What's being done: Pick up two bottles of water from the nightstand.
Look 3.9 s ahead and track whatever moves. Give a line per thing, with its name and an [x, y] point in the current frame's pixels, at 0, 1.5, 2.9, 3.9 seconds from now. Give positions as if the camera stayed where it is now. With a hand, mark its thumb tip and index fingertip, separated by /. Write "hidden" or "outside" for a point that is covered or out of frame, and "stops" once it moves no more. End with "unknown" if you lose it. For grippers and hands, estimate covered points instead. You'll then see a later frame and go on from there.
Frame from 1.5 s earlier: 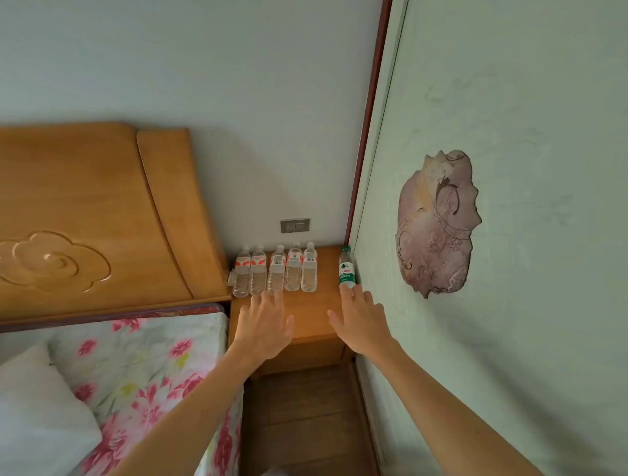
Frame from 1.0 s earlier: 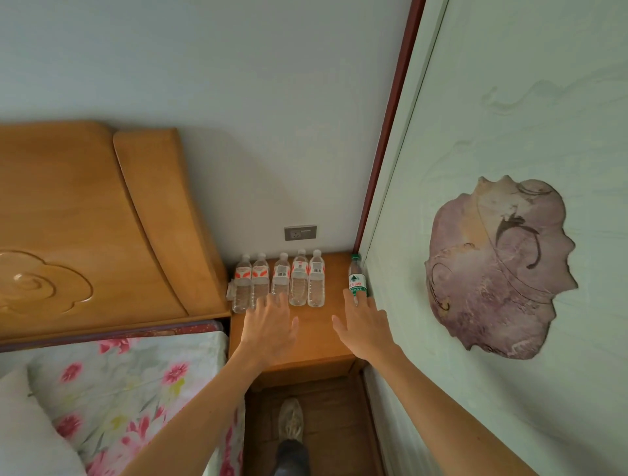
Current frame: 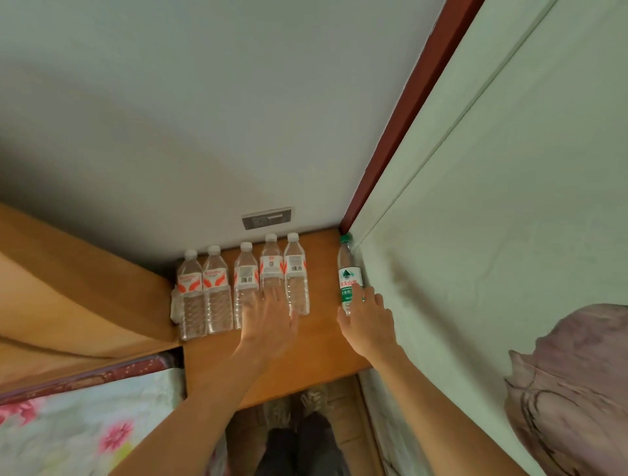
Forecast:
white-capped water bottle with red and white label: [296, 275] [302, 271] [304, 269] [252, 247]
green-capped water bottle with green and white label: [349, 276] [341, 272] [336, 265] [323, 243]
left hand: [294, 307]/[277, 284] [318, 284]/[291, 249] [321, 277]/[292, 257] [273, 266]/[228, 227]
right hand: [338, 303]/[355, 280] [332, 281]/[352, 257] [317, 269]/[342, 252] [297, 257]/[336, 213]

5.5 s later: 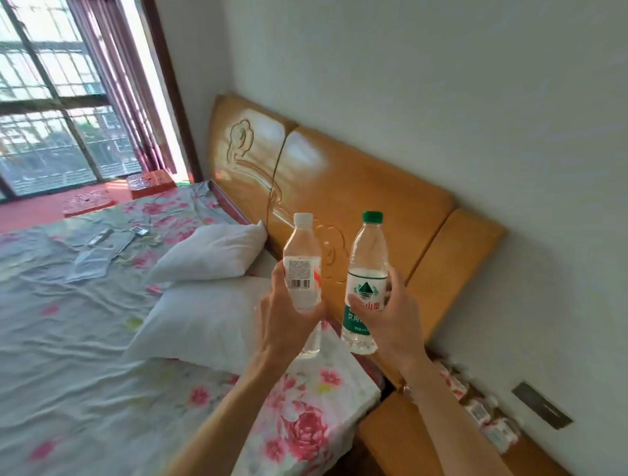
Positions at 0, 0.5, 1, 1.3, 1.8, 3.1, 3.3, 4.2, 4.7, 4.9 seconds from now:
white-capped water bottle with red and white label: [302, 284] [101, 325] outside outside hidden hidden hidden hidden hidden hidden
green-capped water bottle with green and white label: [366, 286] [190, 303] outside outside hidden hidden hidden hidden hidden hidden
left hand: [328, 298]/[292, 260] [139, 332]/[75, 304] outside outside unknown
right hand: [344, 296]/[373, 264] [166, 326]/[200, 278] outside outside unknown

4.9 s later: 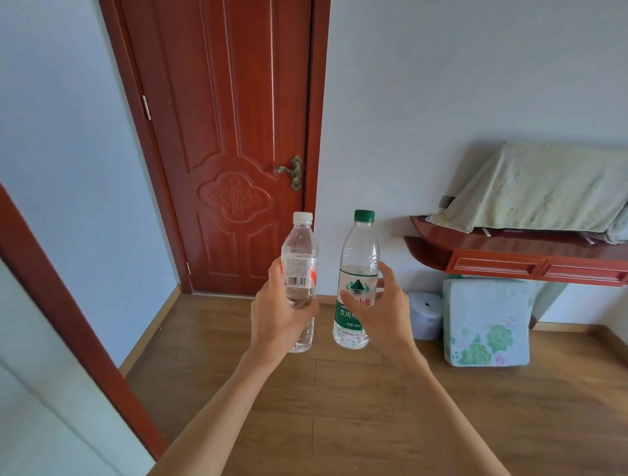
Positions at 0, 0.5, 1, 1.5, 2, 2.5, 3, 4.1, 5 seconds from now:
white-capped water bottle with red and white label: [299, 280] [327, 229] [339, 200] [395, 207] [492, 217] [563, 224] [623, 231] outside outside
green-capped water bottle with green and white label: [357, 282] [370, 235] [375, 210] [427, 217] [533, 236] [616, 242] outside outside outside
left hand: [317, 300]/[291, 261] [341, 241]/[321, 212] [349, 212]/[335, 186] [403, 221]/[392, 195] [502, 232]/[493, 205] [575, 238]/[562, 214] outside/[624, 220] outside outside
right hand: [342, 294]/[369, 262] [356, 242]/[381, 222] [363, 213]/[386, 200] [415, 221]/[437, 211] [516, 236]/[551, 229] [594, 243]/outside outside outside outside

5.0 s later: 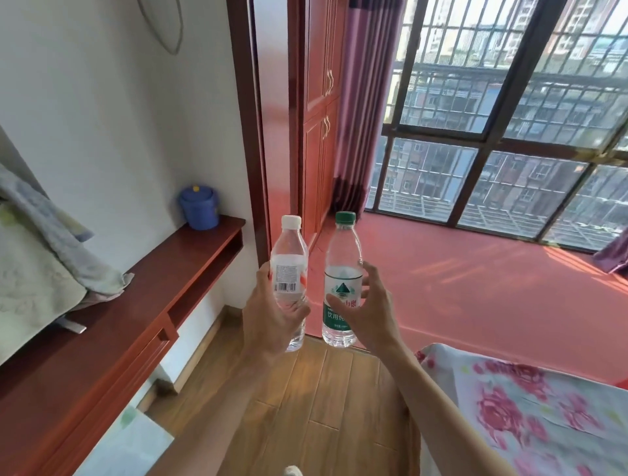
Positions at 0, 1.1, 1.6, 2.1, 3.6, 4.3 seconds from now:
white-capped water bottle with red and white label: [289, 283] [262, 187] [258, 177] [246, 194] [248, 296] [242, 317]
green-capped water bottle with green and white label: [342, 282] [289, 159] [287, 141] [270, 154] [253, 265] [252, 295]
left hand: [317, 298]/[280, 264] [280, 193]/[252, 181] [271, 187]/[246, 178] [257, 213]/[232, 205] [261, 306]/[243, 313] [252, 323]/[235, 326]
right hand: [325, 297]/[354, 262] [286, 198]/[298, 178] [277, 185]/[279, 167] [262, 207]/[259, 191] [261, 304]/[259, 290] [252, 320]/[250, 307]

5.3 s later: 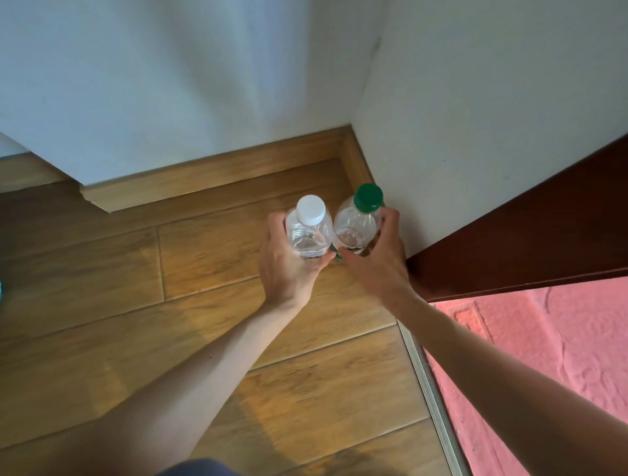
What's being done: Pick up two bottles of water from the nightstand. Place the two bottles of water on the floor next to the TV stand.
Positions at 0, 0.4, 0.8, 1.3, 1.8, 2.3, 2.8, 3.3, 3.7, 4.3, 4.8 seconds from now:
left hand: [337, 252]/[293, 218] [341, 251]/[290, 220] [337, 257]/[291, 222] [276, 355]/[239, 276] unknown
right hand: [335, 250]/[368, 214] [334, 248]/[366, 210] [339, 259]/[364, 216] [359, 327]/[361, 270] unknown

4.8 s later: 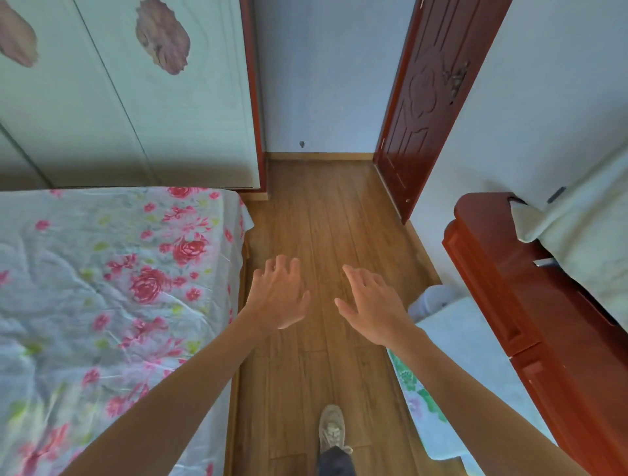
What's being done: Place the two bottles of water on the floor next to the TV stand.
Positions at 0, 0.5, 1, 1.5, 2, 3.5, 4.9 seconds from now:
left hand: [310, 288]/[296, 261] [304, 216]/[290, 200] [296, 182]/[284, 166] [291, 155]/[280, 143] [286, 134]/[277, 123] [250, 90]/[237, 85] [142, 74]/[125, 72]
right hand: [333, 294]/[345, 259] [319, 216]/[327, 191] [316, 176]/[320, 156] [306, 148]/[310, 133] [299, 128]/[303, 115] [263, 84]/[262, 76] [151, 65]/[141, 59]

